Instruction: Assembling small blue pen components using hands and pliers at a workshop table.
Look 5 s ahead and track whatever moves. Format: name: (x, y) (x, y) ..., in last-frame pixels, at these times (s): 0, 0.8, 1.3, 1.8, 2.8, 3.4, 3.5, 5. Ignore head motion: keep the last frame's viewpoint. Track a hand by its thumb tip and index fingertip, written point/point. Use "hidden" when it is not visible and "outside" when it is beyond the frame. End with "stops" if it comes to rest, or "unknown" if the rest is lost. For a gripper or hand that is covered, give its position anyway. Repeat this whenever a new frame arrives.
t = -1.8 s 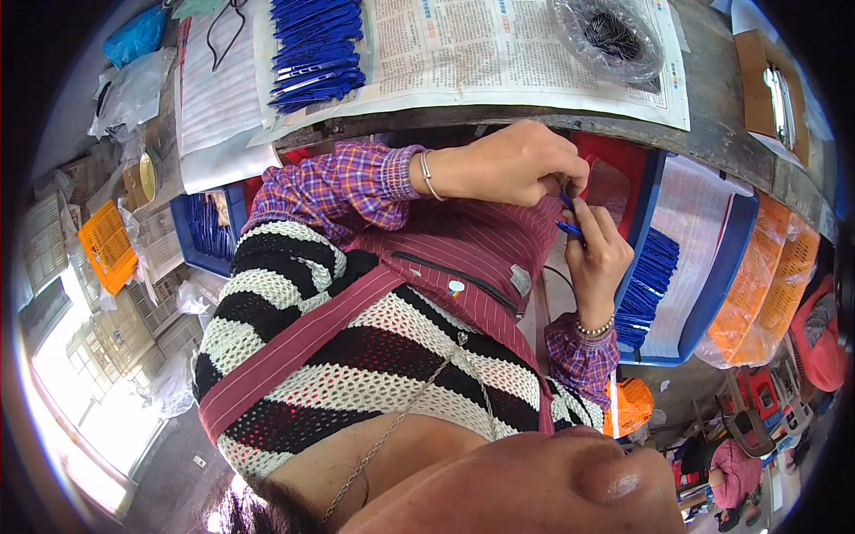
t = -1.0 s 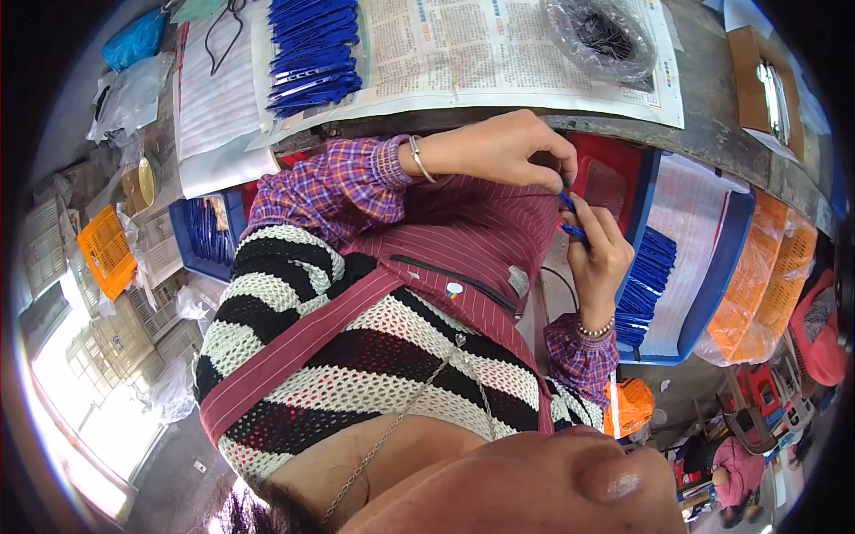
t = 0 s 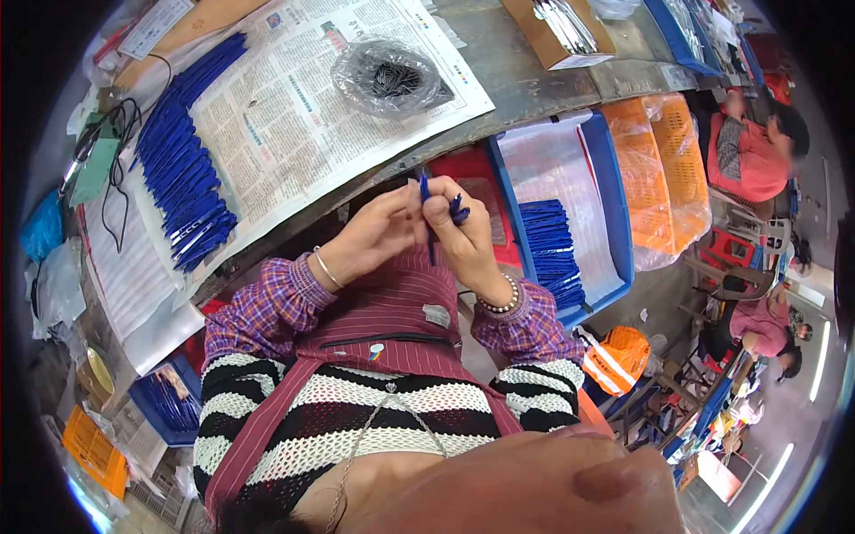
bunch of blue pen parts: (444, 210) (529, 213) (527, 214) (523, 215) (416, 249) (473, 221) stops
left hand: (414, 184)/(433, 195) (446, 155)/(461, 151) (388, 84)/(395, 70) (394, 88)/(394, 80) (374, 126)/(399, 114) (418, 197)/(426, 184) (417, 202)/(424, 190) (429, 204)/(433, 200)
right hand: (430, 197)/(414, 203) (484, 198)/(472, 191) (521, 214)/(522, 199) (520, 218)/(516, 204) (394, 261)/(390, 254) (441, 223)/(443, 212) stops

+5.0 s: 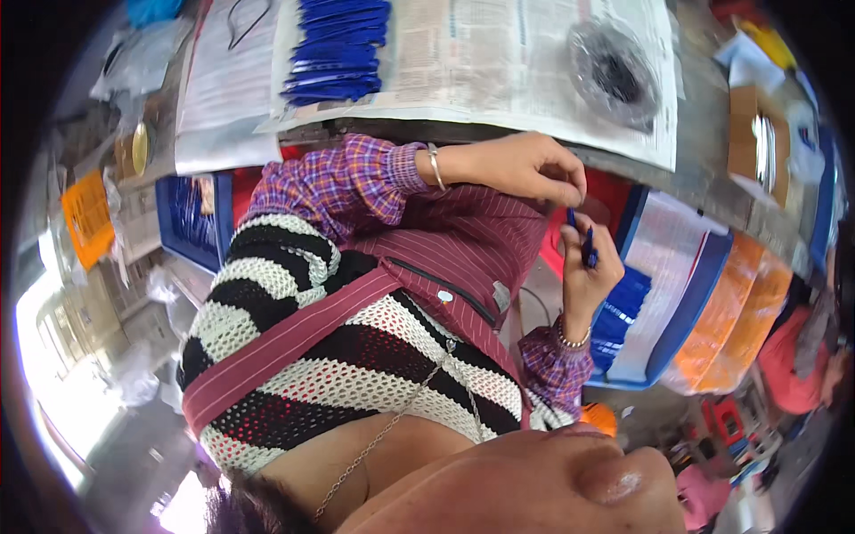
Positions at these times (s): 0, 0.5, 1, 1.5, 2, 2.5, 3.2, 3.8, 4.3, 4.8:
bunch of blue pen parts: (586, 243) (607, 224) (643, 34) outside outside outside outside outside outside hidden
left hand: (572, 206)/(574, 204) (548, 182)/(557, 176) (455, 124)/(457, 113) (442, 139)/(448, 134) (441, 142)/(447, 136) (469, 162)/(475, 153) (479, 179)/(486, 162) (480, 172)/(485, 158) stops
right hand: (566, 228)/(577, 218) (588, 215)/(589, 209) outside/(621, 1) outside outside outside unknown

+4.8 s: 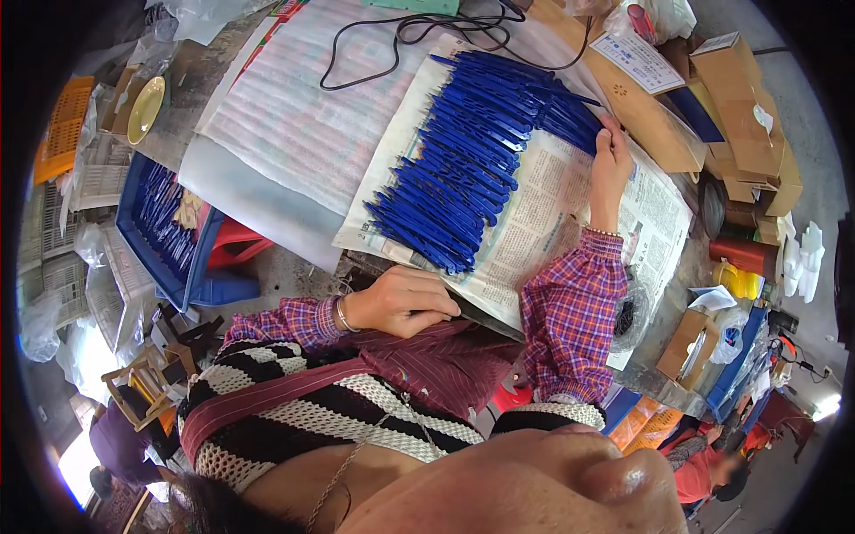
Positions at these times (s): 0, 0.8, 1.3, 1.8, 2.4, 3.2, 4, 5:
single blue pen part: (577, 96) (577, 98) (583, 101) (598, 104) (605, 117) hidden hidden hidden
left hand: (443, 316)/(453, 312) (442, 315)/(453, 314) (443, 320)/(452, 314) (444, 317)/(454, 313) (444, 316)/(456, 314) (441, 318)/(452, 313) (456, 300)/(470, 301) (609, 251)/(620, 252)
right hand: (605, 132)/(605, 117) (606, 115)/(599, 95) (603, 112)/(603, 103) (626, 114)/(630, 108) (632, 136)/(630, 133) (620, 140)/(619, 138) (633, 340)/(640, 337) (586, 386)/(589, 380)

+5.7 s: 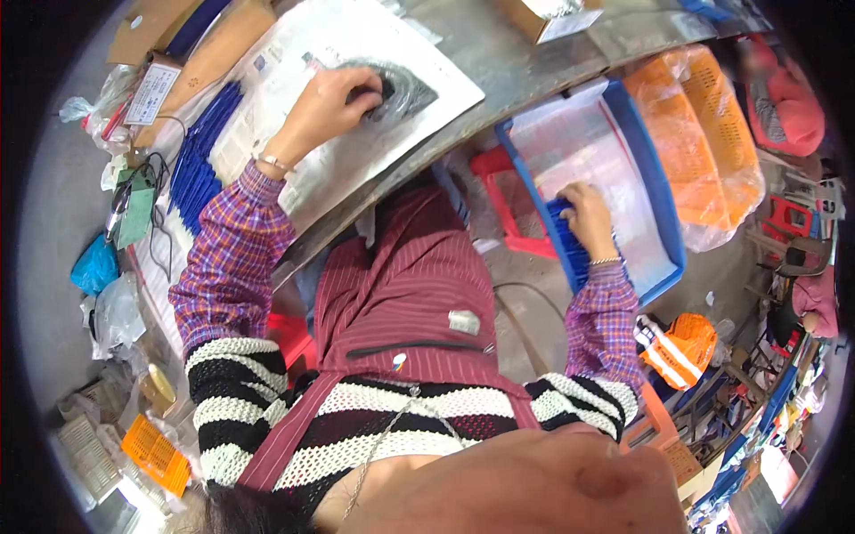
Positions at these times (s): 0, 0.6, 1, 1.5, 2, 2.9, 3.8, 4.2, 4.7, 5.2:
bunch of blue pen parts: hidden (581, 202) (492, 198) (443, 210) (444, 213) (433, 213) (589, 208) (588, 201) (583, 206) (458, 220)
left hand: (374, 99)/(376, 87) (369, 102)/(368, 101) (391, 191)/(395, 182) (398, 217)/(410, 205) (403, 212)/(414, 200) (400, 201)/(403, 187) (367, 104)/(373, 98) (363, 97)/(365, 92) (363, 91)/(361, 87) (406, 205)/(417, 193)
right hand: (568, 213)/(563, 197) (571, 200)/(573, 190) (490, 214)/(493, 201) (449, 223)/(451, 210) (450, 226)/(450, 211) (447, 219)/(443, 206) (581, 206)/(578, 193) (569, 216)/(564, 202) (569, 207)/(569, 197) (447, 231)/(450, 218)

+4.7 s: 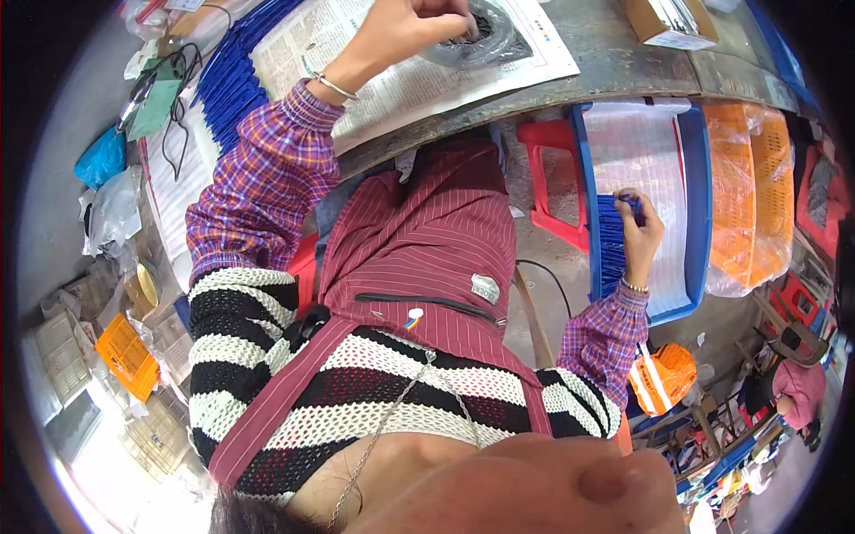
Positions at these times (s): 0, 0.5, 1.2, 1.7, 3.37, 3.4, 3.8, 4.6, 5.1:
bunch of blue pen parts: (633, 208) (521, 183) (516, 186) (516, 186) (618, 208) (615, 206) (552, 183) (527, 193) (523, 193)
left hand: (464, 21)/(464, 16) (481, 154)/(494, 145) (473, 166)/(480, 155) (484, 161)/(493, 156) (447, 25)/(455, 16) (450, 22)/(458, 12) (480, 75)/(495, 65) (482, 159)/(483, 150) (477, 163)/(481, 151)
right hand: (619, 204)/(623, 195) (506, 191)/(514, 178) (501, 189)/(499, 179) (499, 189)/(493, 183) (590, 195)/(595, 185) (583, 195)/(588, 183) (525, 187)/(532, 176) (504, 195)/(514, 182) (505, 194)/(513, 182)

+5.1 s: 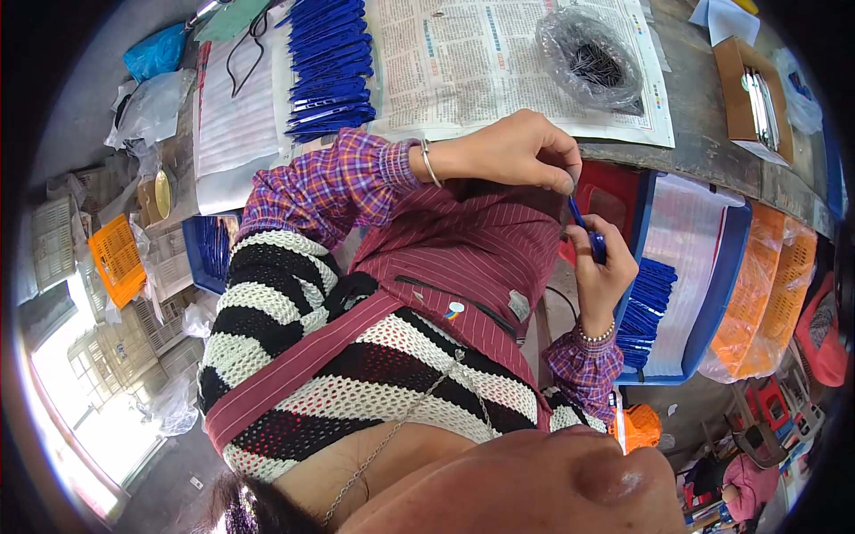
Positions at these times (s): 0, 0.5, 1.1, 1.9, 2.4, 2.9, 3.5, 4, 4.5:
bunch of blue pen parts: (590, 234) (587, 235) (590, 228) (652, 272) (653, 270) (643, 256) (594, 230) stops
left hand: (565, 193)/(569, 183) (570, 186)/(579, 174) (566, 169)/(576, 165) (575, 66)/(584, 61) (580, 60)/(583, 54) (591, 70)/(615, 68) (556, 178)/(572, 174) unknown
right hand: (574, 229)/(585, 221) (577, 227)/(589, 218) (590, 240)/(600, 214) (645, 275)/(651, 255) (648, 271)/(652, 259) (624, 243)/(636, 238) (577, 226)/(590, 214) (574, 224)/(589, 213) (572, 226)/(582, 214)

